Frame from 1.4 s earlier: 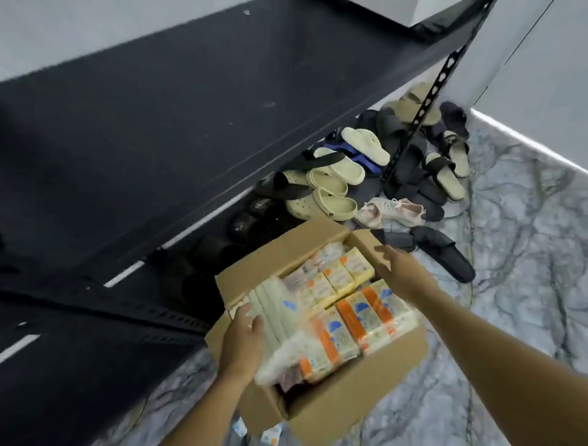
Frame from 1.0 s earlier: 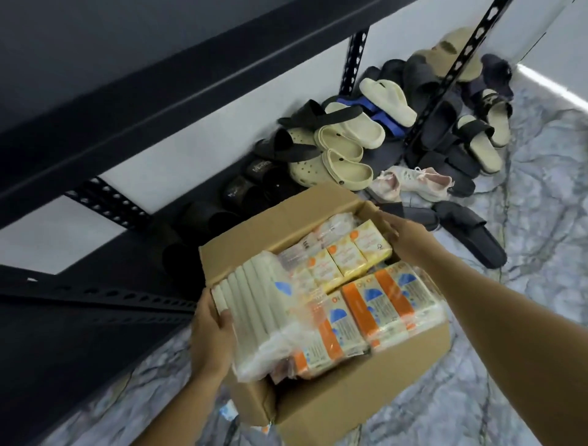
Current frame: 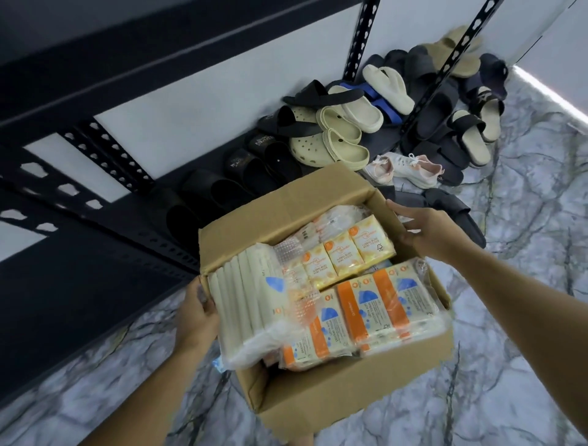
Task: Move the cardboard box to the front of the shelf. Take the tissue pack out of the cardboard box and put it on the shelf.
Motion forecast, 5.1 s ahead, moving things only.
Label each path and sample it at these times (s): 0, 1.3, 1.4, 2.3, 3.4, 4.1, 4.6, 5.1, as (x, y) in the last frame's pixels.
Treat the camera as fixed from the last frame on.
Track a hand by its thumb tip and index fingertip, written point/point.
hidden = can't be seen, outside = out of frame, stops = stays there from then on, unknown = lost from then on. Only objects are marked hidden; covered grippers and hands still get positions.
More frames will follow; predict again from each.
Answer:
open cardboard box: (323, 299) outside outside outside outside outside stops
yellow pocket tissue pack: (342, 255) (342, 255) (342, 255) (342, 255) (342, 255) (342, 255) (342, 255) (90, 348)
left hand: (217, 296)/(207, 274) outside outside outside outside outside outside outside
right hand: (406, 238)/(388, 200) (146, 318)/(114, 269) (143, 323)/(110, 276) (51, 403)/(38, 363) outside outside outside outside

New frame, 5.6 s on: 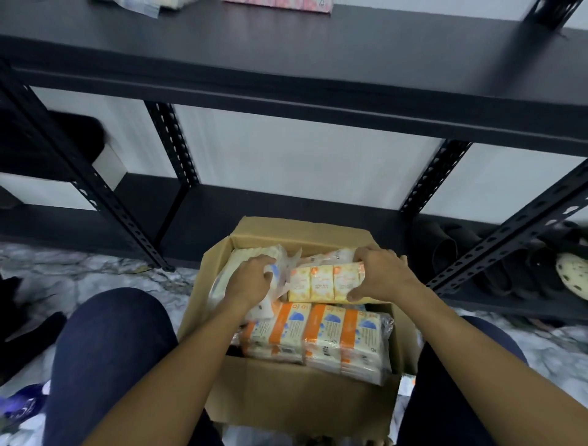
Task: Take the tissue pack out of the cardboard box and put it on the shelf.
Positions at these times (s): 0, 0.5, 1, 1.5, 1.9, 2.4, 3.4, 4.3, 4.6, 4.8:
yellow pocket tissue pack: (329, 282) (328, 262) (321, 284) (353, 276) (372, 266) (453, 184) outside outside outside outside
orange-striped white tissue pack: (317, 338) (317, 338) (317, 338) (324, 342) (327, 332) (363, 281) outside (284, 6) stops
left hand: (267, 270)/(273, 257) (274, 275)/(270, 258) (270, 304)/(272, 263) (333, 353)/(336, 310) (336, 352)/(342, 302) (365, 308)/(368, 237) (319, 16)/outside (335, 18)/outside (339, 14)/outside (340, 11)/outside
right hand: (347, 299)/(353, 262) (347, 280)/(357, 251) (346, 292)/(345, 264) (381, 284)/(378, 260) (400, 277)/(399, 253) (506, 205)/(510, 155) outside outside outside outside

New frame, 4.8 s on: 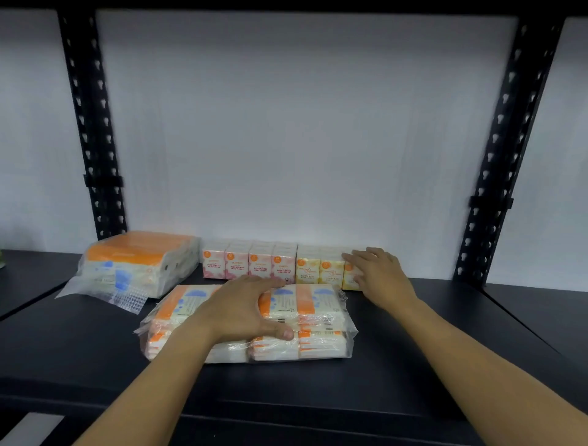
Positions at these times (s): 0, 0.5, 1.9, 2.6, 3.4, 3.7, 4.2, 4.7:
orange-striped white tissue pack: (250, 322) (250, 323) (314, 326) (441, 322) (455, 321) (453, 319) (451, 316) (480, 300)
left hand: (296, 333)/(286, 278) (296, 335)/(287, 277) (285, 290)/(274, 273) (453, 278)/(486, 295) (472, 271)/(490, 288) (478, 269)/(491, 286) (472, 286)/(501, 295) (457, 318)/(440, 301)
right hand: (358, 273)/(346, 249) (355, 266)/(339, 248) (344, 337)/(315, 313) (515, 316)/(502, 306) (512, 297)/(501, 299) (517, 300)/(503, 292) (510, 302)/(497, 301) (480, 309)/(469, 302)

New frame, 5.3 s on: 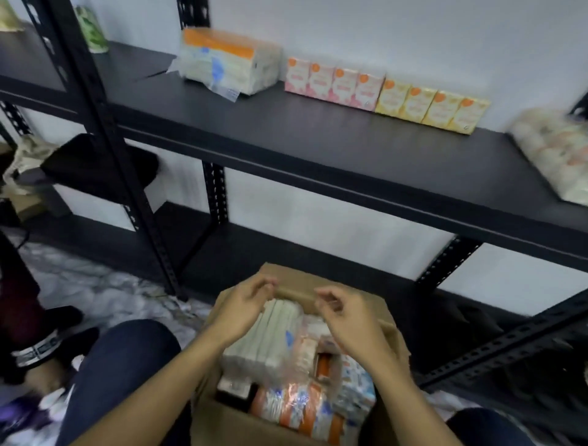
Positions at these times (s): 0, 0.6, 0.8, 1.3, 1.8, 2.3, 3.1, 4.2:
orange-striped white tissue pack: (317, 329) (317, 329) (317, 329) (351, 343) (373, 349) (366, 336) (355, 199) (314, 113)
blue pocket tissue pack: (354, 388) (345, 379) (346, 378) (363, 384) (386, 383) (402, 370) outside (444, 140)
left hand: (272, 285)/(282, 286) (289, 341)/(291, 328) (287, 338)/(291, 326) (329, 349)/(331, 324) (349, 351)/(343, 328) (321, 321)/(322, 328) (343, 112)/(323, 133) (317, 45)/(310, 54)
right hand: (317, 302)/(310, 293) (322, 373)/(356, 362) (335, 376)/(359, 364) (356, 383)/(376, 358) (398, 385)/(419, 346) (408, 368)/(422, 320) (583, 130)/(532, 77) (405, 96)/(389, 95)

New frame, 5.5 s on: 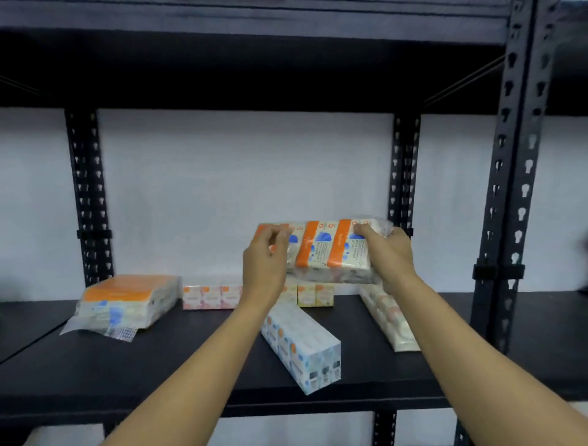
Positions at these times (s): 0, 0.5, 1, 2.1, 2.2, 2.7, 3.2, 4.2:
orange-striped white tissue pack: (323, 250) (388, 269) (395, 292) (400, 293) (403, 294) (407, 286) stops
blue pocket tissue pack: (301, 345) (301, 345) (301, 345) (301, 345) (301, 345) (306, 346) (281, 332) (215, 305)
left hand: (282, 231)/(291, 234) (389, 268)/(372, 264) (396, 282)/(383, 276) (391, 285)/(390, 276) (386, 280)/(383, 273) (283, 285)/(287, 277) (251, 315)/(247, 293) (186, 305)/(178, 288)
right hand: (353, 227)/(369, 231) (421, 270)/(433, 288) (412, 284)/(445, 271) (401, 286)/(415, 278) (397, 284)/(413, 275) (298, 319)/(316, 304) (284, 340)/(292, 306) (235, 307)/(229, 285)

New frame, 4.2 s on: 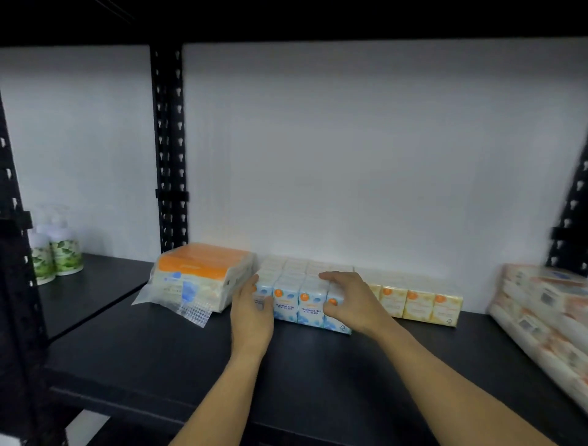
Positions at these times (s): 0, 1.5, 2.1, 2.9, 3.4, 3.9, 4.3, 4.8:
left hand: (268, 294)/(259, 271) (274, 331)/(258, 297) outside outside outside outside outside outside
right hand: (327, 307)/(319, 276) (354, 358)/(371, 325) outside outside outside outside outside outside

